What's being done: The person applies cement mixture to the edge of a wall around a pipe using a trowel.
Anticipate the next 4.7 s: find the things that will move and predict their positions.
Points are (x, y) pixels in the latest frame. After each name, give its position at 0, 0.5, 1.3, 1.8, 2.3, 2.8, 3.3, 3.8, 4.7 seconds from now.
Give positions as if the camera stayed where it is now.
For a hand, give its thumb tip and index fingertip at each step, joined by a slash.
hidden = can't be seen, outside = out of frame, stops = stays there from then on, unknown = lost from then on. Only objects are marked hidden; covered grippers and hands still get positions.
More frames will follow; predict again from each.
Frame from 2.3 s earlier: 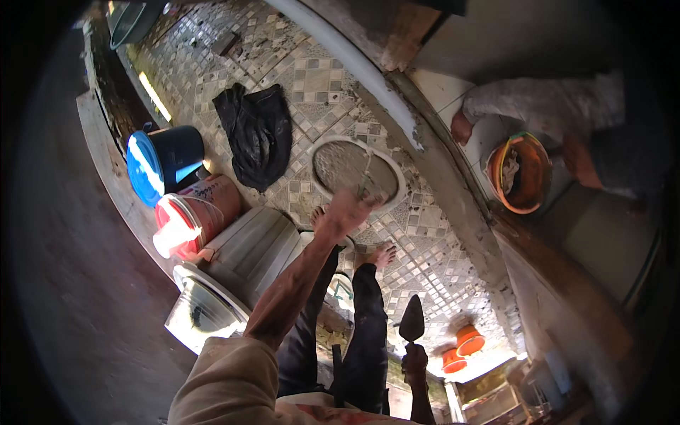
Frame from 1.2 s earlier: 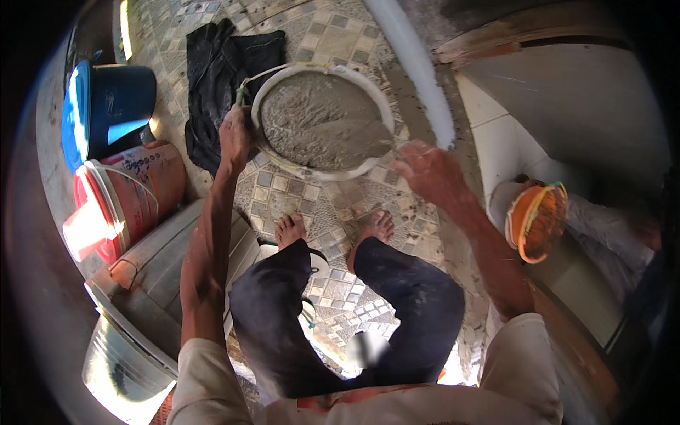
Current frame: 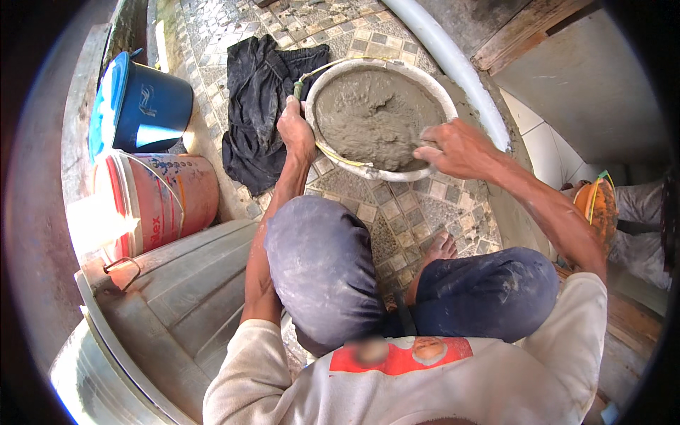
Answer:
trowel with wooden handle: (412, 143) (406, 136) (550, 140) (525, 193) (513, 185) (509, 134) (506, 177) (521, 149) (529, 149)
left hand: (289, 99)/(309, 108) (289, 99)/(311, 97) (277, 100)/(297, 101) (279, 100)/(297, 100) (283, 98)/(300, 101) (285, 97)/(302, 103) (286, 98)/(303, 105) (283, 102)/(299, 103) (283, 101)/(302, 97)
right hand: (425, 154)/(438, 156) (420, 149)/(420, 146) (552, 167)/(556, 170) (528, 213)/(532, 220) (530, 205)/(533, 204) (527, 143)/(530, 143) (528, 190)/(530, 192) (532, 170)/(538, 171) (535, 150)/(540, 165)

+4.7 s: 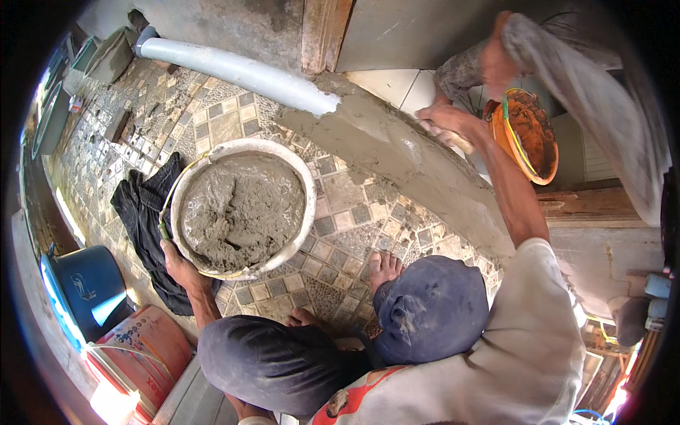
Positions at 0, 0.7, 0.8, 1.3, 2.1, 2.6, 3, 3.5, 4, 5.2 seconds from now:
white cement bucket: (243, 208) (247, 209) (251, 207) (254, 205) (271, 203) (273, 207) (284, 205) (259, 203) (250, 214) (254, 209)
trowel with wooden handle: (409, 120) (458, 161) (452, 166) (418, 163) (302, 147) (331, 172) (302, 226) (288, 214) (290, 93) (303, 72)
left hand: (165, 242)/(178, 224) (168, 242)/(183, 227) (171, 240)/(187, 226) (175, 236)/(196, 233) (190, 206)/(211, 209) (194, 205)/(216, 209) (210, 205)/(231, 212) (172, 230)/(195, 227) (170, 245)/(187, 235) (177, 238)/(194, 235)
right hand: (416, 117)/(431, 128) (467, 175)/(474, 190) (453, 192)/(452, 198) (409, 194)/(419, 187) (341, 161)/(347, 145) (375, 187)/(380, 170) (318, 239)/(324, 221) (320, 228)/(323, 206) (313, 93)/(323, 106) (329, 86)/(336, 86)

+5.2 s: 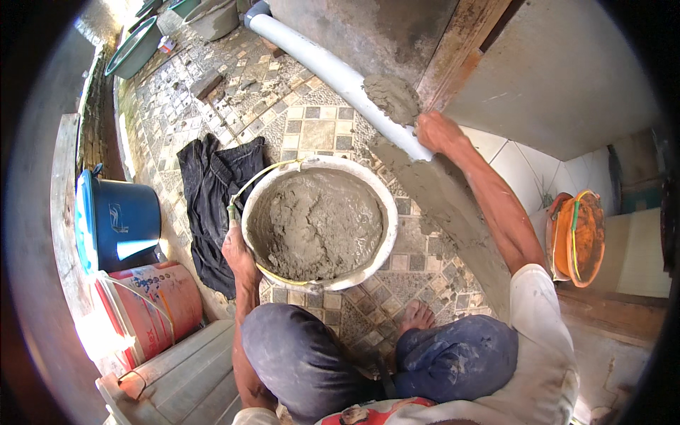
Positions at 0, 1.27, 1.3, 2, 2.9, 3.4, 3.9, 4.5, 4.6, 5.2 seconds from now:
white cement bucket: (319, 223) (310, 227) (311, 227) (318, 221) (327, 224) (355, 239) (364, 240) (332, 240) (324, 242) (314, 257)
trowel with wooden handle: (404, 110) (395, 100) (401, 92) (410, 115) (383, 211) (384, 236) (377, 259) (348, 266) (340, 265) (365, 148)
left hand: (234, 222)/(251, 225) (226, 226)/(244, 229) (225, 228)/(242, 229) (233, 223)/(249, 234) (240, 215)/(256, 228) (286, 220)/(297, 227) (295, 224)/(302, 231) (255, 261)/(270, 267) (248, 275)/(265, 279) (242, 298)/(254, 291)
right hand: (425, 133)/(430, 135) (418, 123)/(417, 124) (417, 122)/(416, 123) (427, 142)/(431, 144) (417, 237)/(424, 221) (405, 257)/(413, 247) (388, 279)/(396, 267) (366, 283)/(373, 270) (360, 281)/(367, 263) (370, 151)/(369, 161)

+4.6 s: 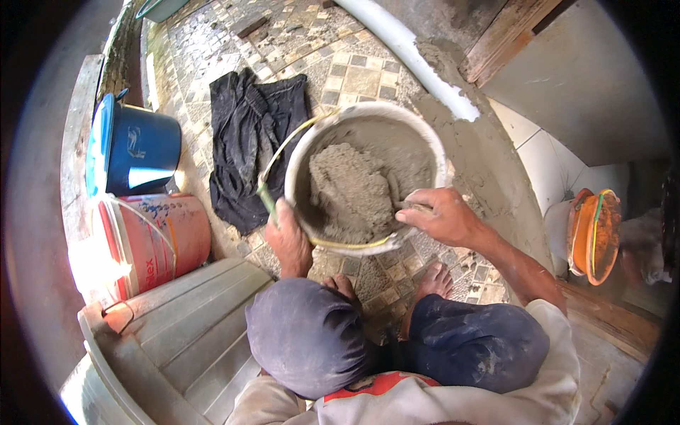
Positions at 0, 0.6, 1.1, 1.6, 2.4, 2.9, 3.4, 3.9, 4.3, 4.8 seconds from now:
white cement bucket: (365, 177) (349, 197) (364, 186) (391, 191) (365, 188) (346, 198) (350, 191) (386, 191) (391, 193) (374, 185)
trowel with wooden handle: (382, 201) (416, 97) (443, 150) (410, 186) (393, 209) (374, 76) (437, 130) (433, 187) (421, 220) (398, 214)
left hand: (279, 201)/(296, 209) (265, 229)/(279, 224) (289, 195)/(297, 207) (343, 171)/(338, 189) (279, 196)/(290, 203) (264, 231)/(280, 229) (272, 218)/(285, 226) (337, 176)/(336, 189) (349, 184)/(345, 198) (311, 181)/(315, 193)
right hand: (402, 218)/(408, 205) (422, 101)/(419, 110) (479, 185)/(484, 166) (427, 206)/(432, 192) (417, 226)/(418, 210) (391, 77)/(390, 89) (465, 163)/(469, 154) (461, 204)/(462, 195) (442, 235)/(442, 220) (424, 236)/(425, 218)

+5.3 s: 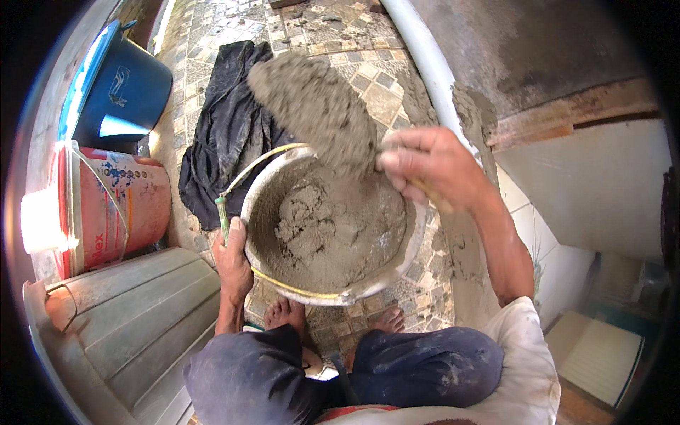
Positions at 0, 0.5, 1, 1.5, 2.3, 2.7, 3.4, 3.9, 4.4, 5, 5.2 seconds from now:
white cement bucket: (334, 225) (334, 223) (371, 233) (388, 243) (390, 252) (348, 221) (321, 221) (319, 220) stops
trowel with wooden handle: (351, 138) (437, 117) (451, 190) (398, 244) (379, 279) (388, 260) (505, 98) (467, 102) (482, 115) (496, 143) (496, 154)
left hand: (235, 221)/(251, 231) (234, 222)/(253, 226) (304, 216)/(301, 222) (342, 207)/(329, 212) (336, 231)/(326, 233) (253, 222)/(260, 231) (226, 235)/(241, 230) (224, 233)/(246, 232) (223, 231)/(250, 225) (226, 229)/(252, 227) (231, 230)/(255, 227)
right hand: (387, 160)/(387, 173) (451, 142)/(446, 149) (475, 226)/(483, 216) (423, 268)/(424, 257) (393, 309)/(399, 292) (410, 294)/(415, 270) (502, 125)/(512, 121) (479, 119)/(482, 125) (489, 131)/(491, 135) (496, 173)/(497, 176) (499, 185)/(499, 185)

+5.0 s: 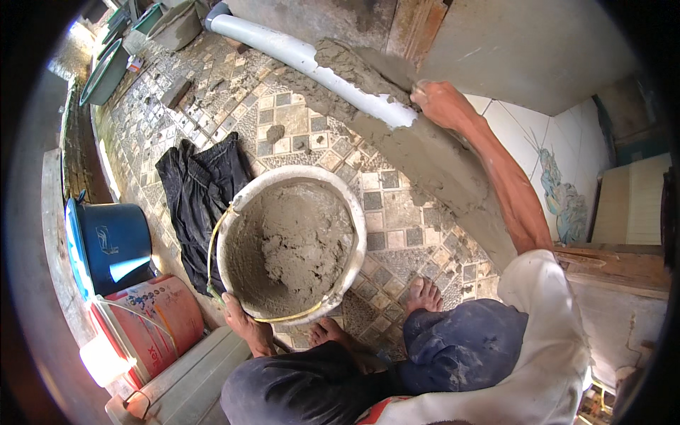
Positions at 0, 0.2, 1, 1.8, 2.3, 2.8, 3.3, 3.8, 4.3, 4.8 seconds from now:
white cement bucket: (291, 244) (289, 244) (312, 229) (340, 231) (327, 236) (297, 246) (295, 252) (291, 248) stops
trowel with wooden handle: (397, 76) (405, 86) (400, 157) (391, 243) (351, 255) (317, 129) (365, 158) (337, 111) (379, 132) (361, 131)
left hand: (225, 296)/(247, 283) (227, 295)/(247, 282) (240, 269)/(247, 264) (273, 247)/(279, 251) (253, 268)/(259, 271) (235, 306)/(250, 293) (236, 311)/(251, 296) (235, 308)/(249, 296) (236, 306)/(252, 293) (231, 309)/(249, 294)
right hand: (417, 102)/(424, 102) (427, 109)/(432, 108) (436, 184)/(435, 156) (415, 260)/(420, 249) (383, 266)/(385, 254) (338, 127)/(343, 142) (375, 181)/(374, 184) (340, 134)/(348, 129) (384, 157)/(392, 156) (374, 157)/(382, 150)

